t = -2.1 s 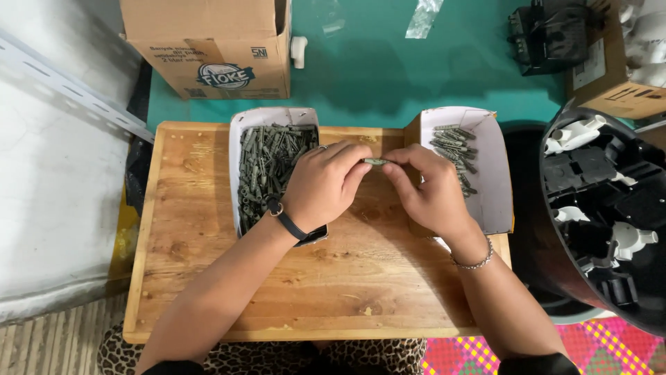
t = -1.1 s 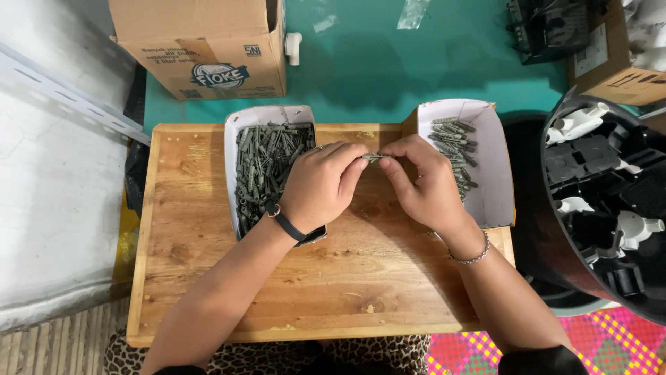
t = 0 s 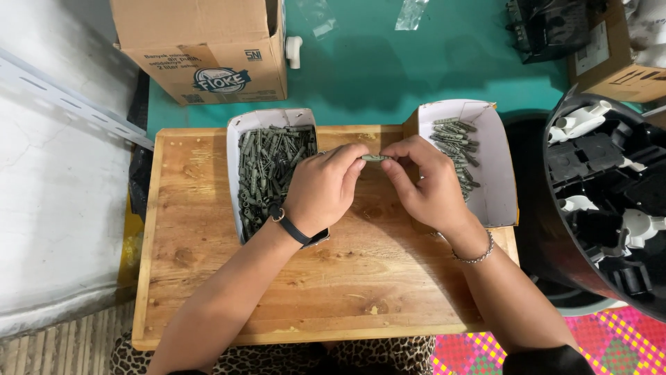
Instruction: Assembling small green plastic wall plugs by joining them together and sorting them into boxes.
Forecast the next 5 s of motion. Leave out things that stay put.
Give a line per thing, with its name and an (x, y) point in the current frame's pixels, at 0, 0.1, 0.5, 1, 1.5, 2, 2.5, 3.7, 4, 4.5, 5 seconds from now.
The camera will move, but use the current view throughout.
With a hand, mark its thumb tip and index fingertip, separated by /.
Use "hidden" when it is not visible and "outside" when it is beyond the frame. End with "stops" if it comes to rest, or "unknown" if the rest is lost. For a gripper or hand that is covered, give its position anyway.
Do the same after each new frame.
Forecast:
left hand: (360, 159)/(371, 154) (360, 158)/(370, 153) (369, 161)/(379, 154) (366, 161)/(378, 158) (366, 162)/(378, 160) (369, 161)/(387, 146) (362, 156)/(371, 152) stops
right hand: (386, 160)/(384, 154) (386, 160)/(384, 154) (376, 171)/(379, 168) (374, 174)/(382, 171) (375, 173)/(382, 172) (376, 173)/(381, 170) (387, 160)/(387, 157) (392, 159)/(390, 153) (390, 159)/(390, 152) (390, 160)/(387, 160) (391, 157)/(389, 151)

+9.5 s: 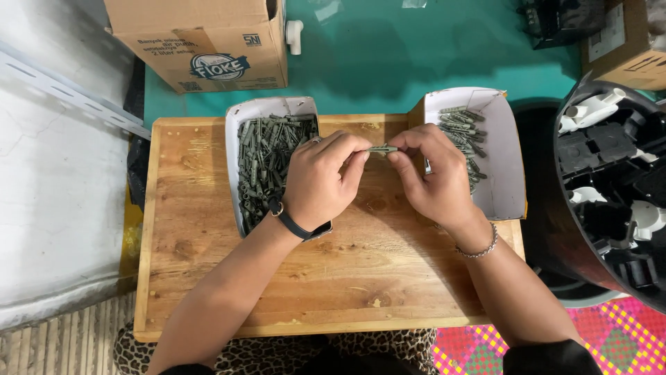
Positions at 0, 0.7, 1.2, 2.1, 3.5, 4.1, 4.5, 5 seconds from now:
left hand: (365, 149)/(369, 152) (365, 152)/(371, 154) (371, 161)/(380, 159) (373, 157)/(378, 156) (371, 150)/(379, 143) stops
right hand: (393, 150)/(394, 144) (386, 155)/(388, 146) (378, 162)/(381, 149) (387, 160)/(392, 154) (391, 153)/(391, 146) (390, 151)/(392, 144) stops

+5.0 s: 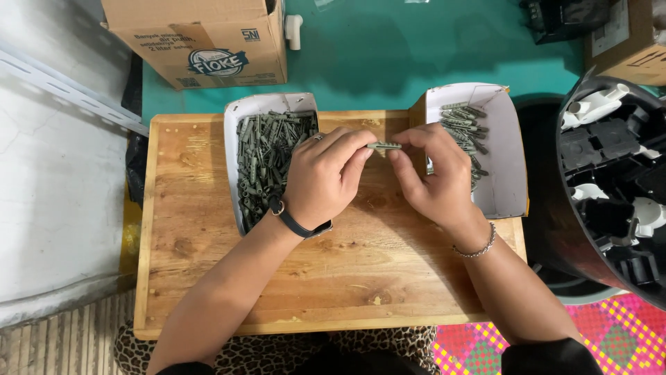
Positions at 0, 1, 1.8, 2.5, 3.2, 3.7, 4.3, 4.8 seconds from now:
left hand: (368, 143)/(379, 137) (368, 147)/(378, 141) (374, 159)/(378, 158) (376, 152)/(391, 138) (368, 144)/(376, 146) (367, 143)/(374, 148) (367, 141)/(374, 140) (367, 140)/(372, 141)
right hand: (396, 146)/(396, 138) (395, 144)/(395, 138) (383, 155)/(379, 151) (393, 151)/(387, 144) (394, 146)/(394, 140) (393, 148)/(393, 146) (394, 144)/(390, 137) (397, 143)/(389, 137)

